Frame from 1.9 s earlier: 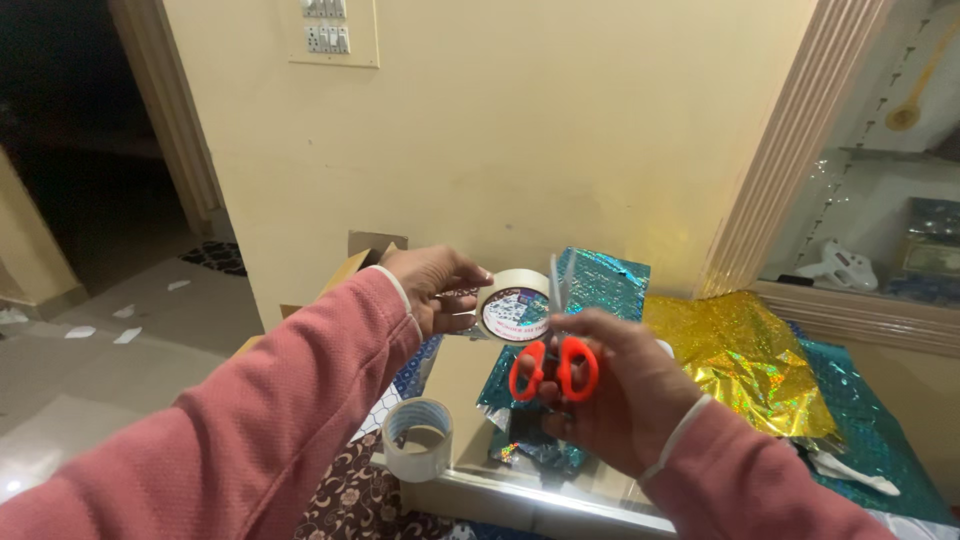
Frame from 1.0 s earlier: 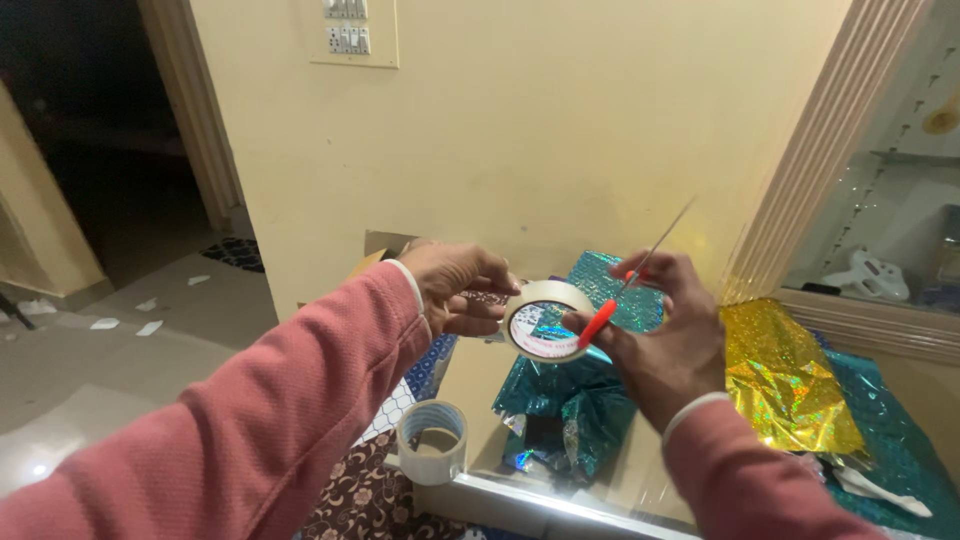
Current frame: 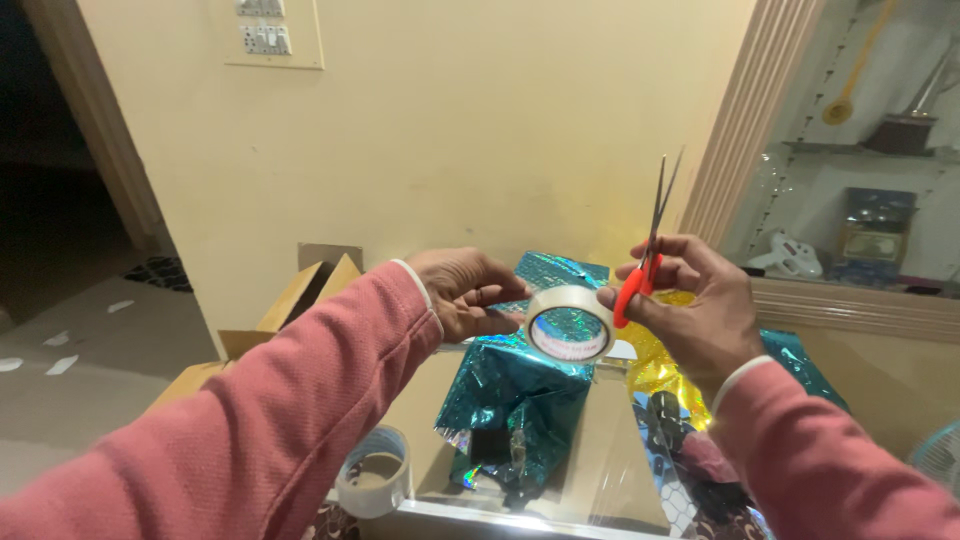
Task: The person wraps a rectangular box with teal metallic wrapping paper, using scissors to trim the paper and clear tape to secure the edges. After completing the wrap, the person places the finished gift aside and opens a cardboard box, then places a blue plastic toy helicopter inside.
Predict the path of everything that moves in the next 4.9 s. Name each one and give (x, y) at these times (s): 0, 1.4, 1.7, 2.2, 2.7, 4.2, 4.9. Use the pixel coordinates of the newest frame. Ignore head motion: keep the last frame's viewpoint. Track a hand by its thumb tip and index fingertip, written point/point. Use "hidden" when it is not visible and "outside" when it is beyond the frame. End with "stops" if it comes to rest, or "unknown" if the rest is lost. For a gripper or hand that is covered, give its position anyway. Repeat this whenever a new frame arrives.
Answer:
roll of clear tape: (569, 324) (563, 317) (571, 310) (570, 303) (571, 306) (559, 309) (521, 289)
orange-handled scissors: (648, 258) (570, 341) (552, 316) (544, 304) (544, 301) (594, 299) (584, 253)
left hand: (524, 283)/(522, 284) (526, 276)/(526, 279) (528, 275)/(526, 274) (529, 276)/(527, 273) (522, 270)/(522, 273) (520, 249)/(524, 239) (467, 251)/(465, 240)
right hand: (603, 297)/(633, 256) (587, 332)/(549, 356) (564, 309)/(539, 324) (553, 302)/(530, 311) (558, 299)/(539, 308) (583, 314)/(581, 325) (547, 285)/(572, 260)

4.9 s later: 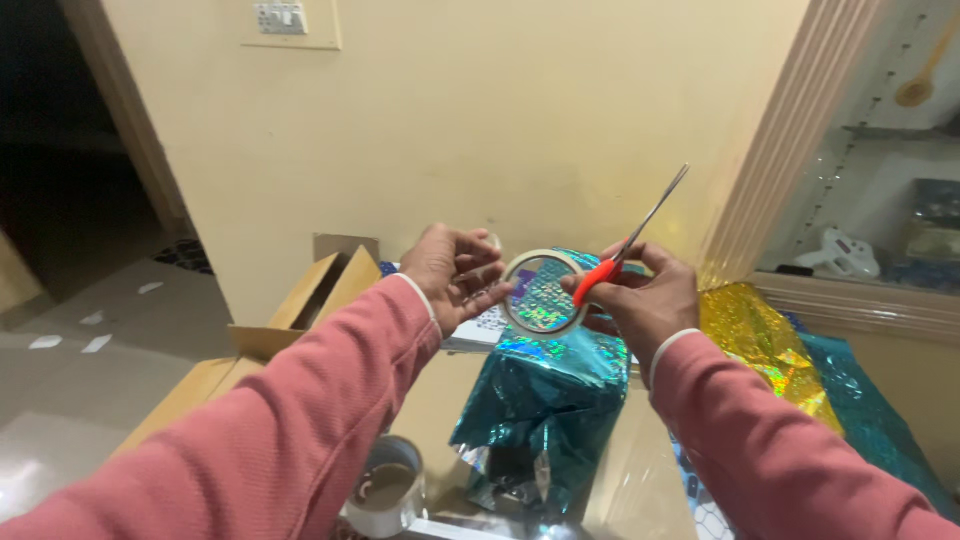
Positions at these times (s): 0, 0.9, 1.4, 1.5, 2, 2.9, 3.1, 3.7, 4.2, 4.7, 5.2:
roll of clear tape: (543, 293) (402, 458) (387, 464) (387, 464) (387, 464) (387, 464) (387, 464) hidden hidden hidden hidden
orange-handled scissors: (618, 258) (424, 395) (370, 443) (368, 447) (371, 463) stops
left hand: (484, 250)/(482, 237) (365, 381)/(375, 382) (359, 362)/(359, 362) (364, 357)/(365, 357) (381, 336)/(376, 338) (539, 364)/(534, 350) (492, 392)/(451, 367) (521, 397)/(484, 353) (494, 398)/(519, 400) (531, 402)/(538, 406) (560, 409)/(562, 408)
right hand: (572, 290)/(601, 262) (430, 433)/(451, 395) (409, 459)/(432, 444) (406, 472)/(432, 458) (417, 445)/(438, 437) (623, 348)/(612, 351) (613, 398)/(607, 399) (553, 433)/(553, 429) (550, 449)/(548, 451) (595, 456)/(596, 460) (587, 466)/(588, 466)

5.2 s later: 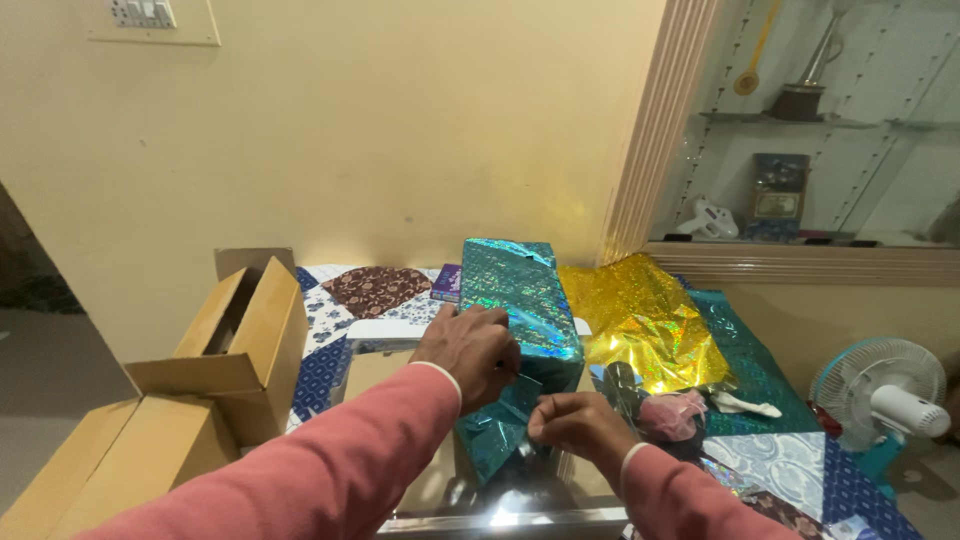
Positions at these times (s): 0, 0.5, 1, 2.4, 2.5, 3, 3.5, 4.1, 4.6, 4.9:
left hand: (508, 379)/(509, 377) (526, 380)/(511, 378) (522, 374)/(514, 381) (512, 367)/(520, 353) (513, 372)/(517, 358) (506, 372)/(517, 360) (513, 363)/(507, 360) (523, 370)/(512, 356) stops
right hand: (536, 430)/(536, 430) (530, 433)/(527, 433) (550, 396)/(546, 384) (546, 392)/(547, 385) (548, 391)/(550, 384) (547, 385)/(550, 379) (548, 381)/(548, 376) (544, 369)/(547, 366) (543, 372)/(542, 380) (547, 369)/(549, 378)

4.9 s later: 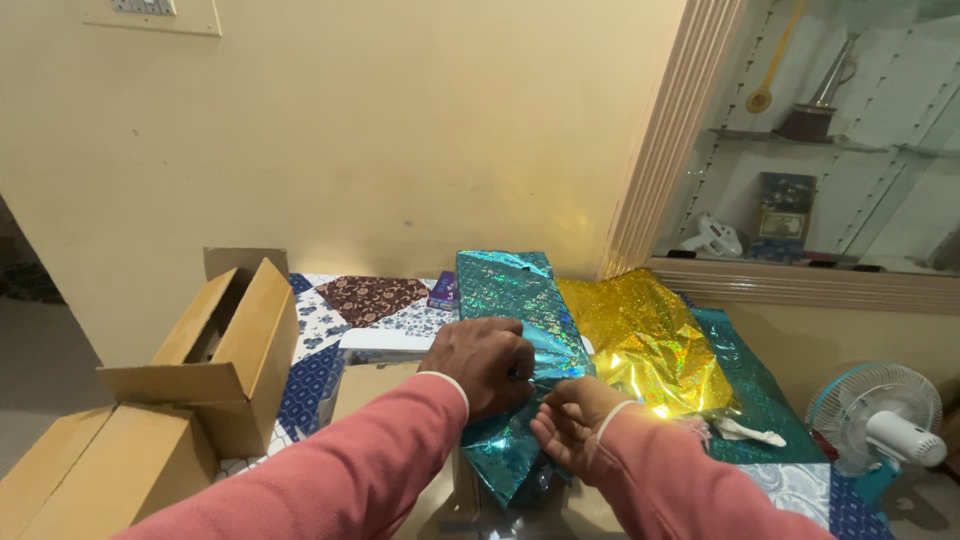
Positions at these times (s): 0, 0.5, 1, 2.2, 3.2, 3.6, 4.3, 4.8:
left hand: (522, 389)/(518, 378) (521, 384)/(516, 382) (533, 388)/(517, 370) (531, 385)/(523, 362) (535, 388)/(532, 385) (514, 414)/(537, 374) (506, 494)/(507, 480) (504, 489)/(501, 490)
right hand: (551, 392)/(553, 402) (554, 385)/(552, 391) (552, 376)/(548, 384) (559, 381)/(565, 358) (554, 390)/(558, 373) (585, 401)/(582, 359) (545, 498)/(524, 448) (551, 484)/(539, 473)

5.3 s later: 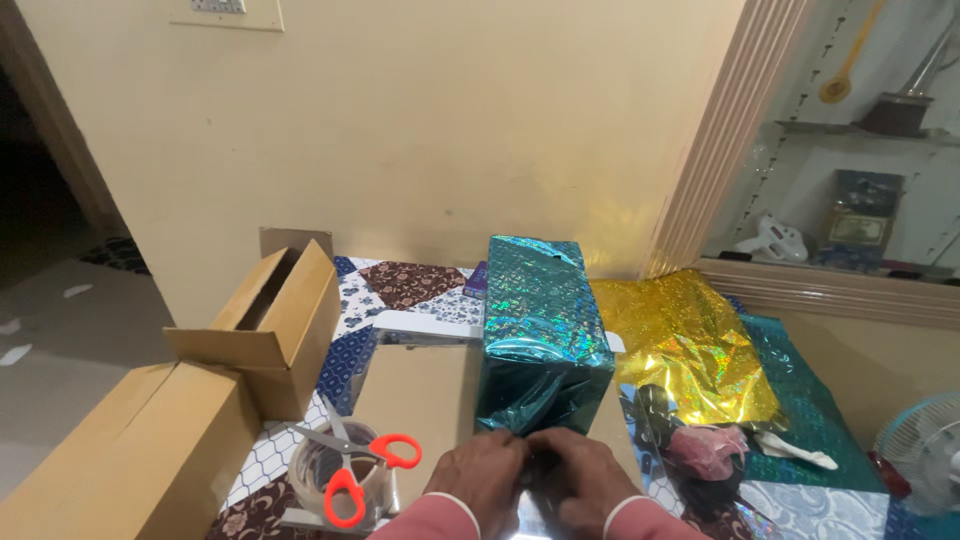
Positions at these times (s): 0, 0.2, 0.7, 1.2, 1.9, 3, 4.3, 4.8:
box wrapped in teal metallic paper: (543, 332) (543, 332) (543, 332) (543, 332) (543, 332) (534, 315) (554, 298) (504, 327)
left hand: (512, 484)/(516, 461) (536, 461)/(505, 431) (531, 433)/(499, 414) (509, 434)/(501, 422) (508, 436)/(518, 426) (508, 388)/(511, 350) (520, 323)/(486, 322) (585, 404)/(548, 428)
right hand: (551, 491)/(530, 446) (567, 457)/(580, 429) (547, 468)/(532, 426) (543, 454)/(526, 425) (536, 460)/(523, 436) (558, 432)/(607, 402) (616, 313)/(620, 304) (578, 323)/(568, 311)

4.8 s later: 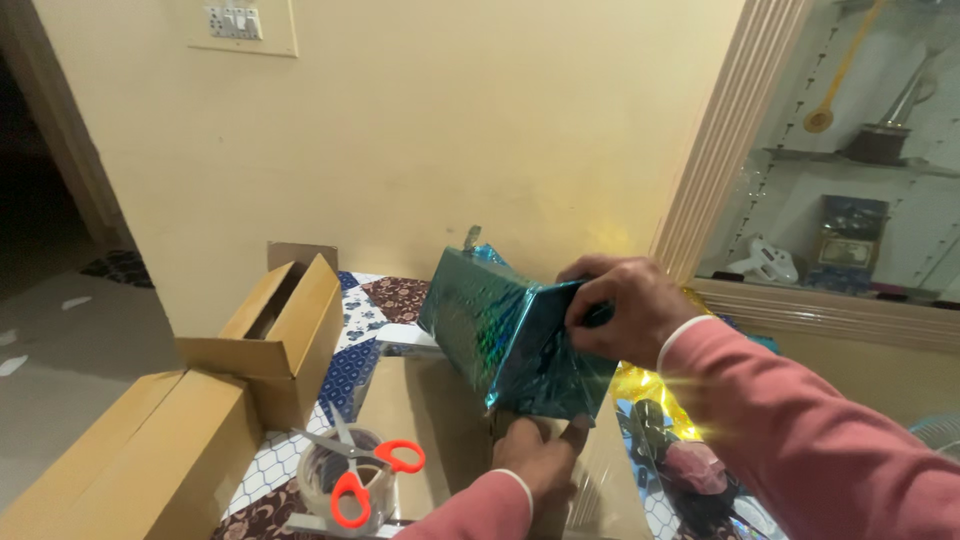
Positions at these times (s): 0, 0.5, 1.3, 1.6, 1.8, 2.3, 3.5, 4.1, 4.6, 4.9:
box wrapped in teal metallic paper: (514, 333) (489, 338) (491, 346) (495, 343) (497, 341) (496, 341) (496, 348) stops
left hand: (586, 414)/(549, 438) (517, 411)/(502, 316) (473, 425)/(500, 373) (489, 437)/(505, 399) (486, 438)/(500, 417) (482, 438)/(498, 422) (502, 432)/(500, 432) (506, 439)/(484, 459) (475, 442)/(441, 427) (477, 452)/(435, 426)
right hand: (581, 335)/(573, 323) (546, 385)/(541, 377) (589, 394)/(589, 398) (545, 400)/(551, 407) (550, 410)/(549, 414) (543, 417)/(548, 410) (554, 441)/(548, 409) (545, 430)/(555, 435) stops

